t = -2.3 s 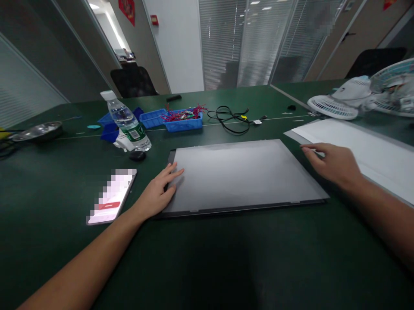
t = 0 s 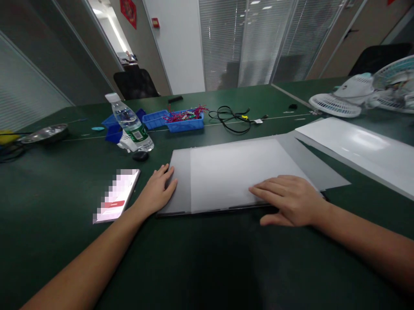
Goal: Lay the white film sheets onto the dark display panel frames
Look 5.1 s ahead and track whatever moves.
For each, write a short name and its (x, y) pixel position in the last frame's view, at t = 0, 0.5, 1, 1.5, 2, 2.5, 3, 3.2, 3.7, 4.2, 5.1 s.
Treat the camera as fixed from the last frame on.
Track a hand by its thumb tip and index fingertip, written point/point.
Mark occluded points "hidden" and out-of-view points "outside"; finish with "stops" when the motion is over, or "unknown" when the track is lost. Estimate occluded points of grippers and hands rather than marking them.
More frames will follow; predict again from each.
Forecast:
translucent film sheet: (256, 172) (255, 172) (238, 175) (237, 175) (236, 176) (235, 175) stops
right hand: (261, 211)/(249, 190) (310, 148)/(302, 148) (292, 159)/(284, 161) (290, 157)/(292, 147) (289, 160)/(286, 151) (287, 160)/(285, 151) (287, 162)/(282, 153) (295, 155)/(292, 147) (321, 149)/(334, 147) (323, 148)/(334, 146) (318, 148)/(332, 146)

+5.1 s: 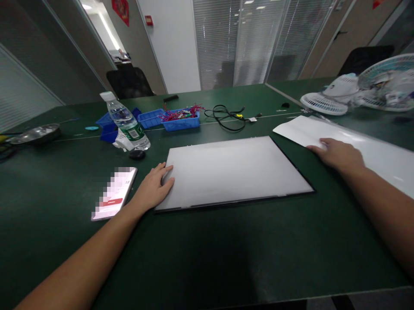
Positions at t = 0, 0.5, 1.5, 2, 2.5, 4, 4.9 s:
glossy white film sheet: (349, 152) (326, 140) (269, 166) (247, 168) (240, 170) (228, 172) (228, 172)
right hand: (307, 144)/(321, 142) (296, 143)/(299, 128) (281, 151)/(279, 144) (275, 156)/(275, 155) (285, 151)/(291, 147) (276, 156)/(272, 147) (314, 141)/(317, 144)

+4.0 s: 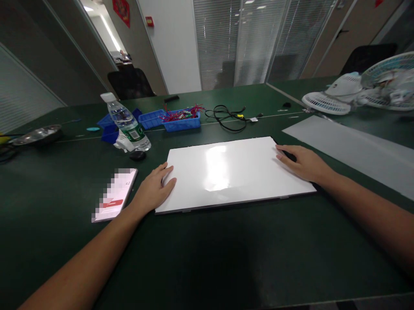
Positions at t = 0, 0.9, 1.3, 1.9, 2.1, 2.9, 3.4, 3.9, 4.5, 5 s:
translucent film sheet: (356, 151) (361, 149) (289, 155) (271, 160) (271, 161) (236, 172) (234, 173) (231, 173) stops
right hand: (278, 157)/(274, 148) (317, 142)/(320, 145) (281, 164)/(282, 165) (308, 140)/(308, 141) (307, 144)/(310, 144) (280, 158)/(277, 152) (277, 160)/(271, 156) (277, 163)/(269, 157) (277, 164)/(268, 158) (277, 164)/(267, 160)

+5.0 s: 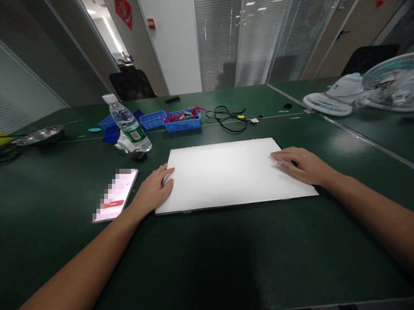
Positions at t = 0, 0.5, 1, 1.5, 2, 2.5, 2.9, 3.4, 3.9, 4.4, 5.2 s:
dark display panel frame: (230, 175) (230, 175) (230, 175) (230, 174) (229, 174) (229, 172) (233, 168) (230, 172) (227, 170) (227, 166) (274, 183)
translucent film sheet: (230, 174) (230, 173) (230, 174) (230, 173) (229, 173) (229, 171) (233, 167) (230, 171) (227, 169) (227, 165) (274, 181)
left hand: (172, 179)/(173, 169) (172, 179)/(173, 169) (173, 179)/(173, 169) (173, 179)/(172, 169) (173, 179)/(172, 168) (172, 180)/(173, 169) (172, 179)/(172, 168) (173, 179)/(172, 167) (199, 207)/(207, 193) (189, 196)/(191, 199) (221, 206)/(222, 212)
right hand: (277, 165)/(267, 161) (277, 164)/(268, 160) (287, 150)/(289, 143) (295, 146)/(288, 138) (280, 152)/(284, 142) (298, 145)/(289, 139) (300, 145)/(295, 132) (289, 155)/(288, 135) (287, 158)/(283, 144) (289, 155)/(283, 145) (296, 236)/(283, 227)

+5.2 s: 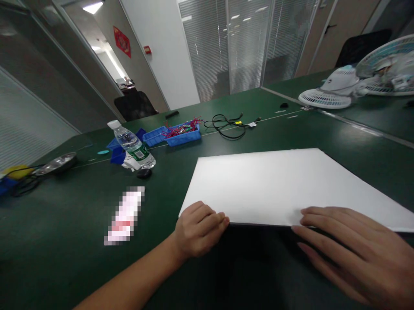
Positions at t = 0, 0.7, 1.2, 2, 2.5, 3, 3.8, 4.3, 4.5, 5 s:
dark display panel frame: (278, 188) (374, 169) (378, 172) (335, 201) (229, 191) (218, 179) stops
translucent film sheet: (278, 186) (376, 163) (379, 154) (373, 140) (361, 137) (362, 136) (374, 132) (309, 152) (283, 160) (217, 180)
left hand: (226, 218)/(228, 225) (340, 182)/(334, 186) (337, 173)/(344, 167) (261, 204)/(265, 199) (175, 228)/(191, 215) (185, 222)/(192, 209) (173, 188)/(172, 182) (168, 188)/(167, 179) (164, 187)/(166, 179) (144, 183)/(162, 178)

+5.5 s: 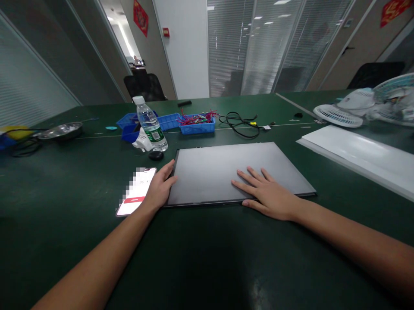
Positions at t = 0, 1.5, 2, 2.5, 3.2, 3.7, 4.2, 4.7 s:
glossy white film sheet: (370, 157) (380, 157) (372, 162) (366, 162) (350, 122) (265, 169) (263, 169) (259, 170)
translucent film sheet: (235, 173) (246, 173) stops
left hand: (178, 175)/(175, 159) (196, 199)/(196, 174) (196, 199)/(196, 174) (196, 200)/(195, 174) (195, 199)/(196, 174) (193, 199)/(197, 174) (193, 192)/(191, 167) (194, 190)/(192, 171)
right hand: (242, 203)/(231, 182) (344, 159)/(359, 153) (347, 163)/(348, 161) (338, 165)/(345, 159) (349, 135)/(358, 122) (257, 193)/(246, 168) (254, 193)/(242, 173) (318, 152)/(312, 153)

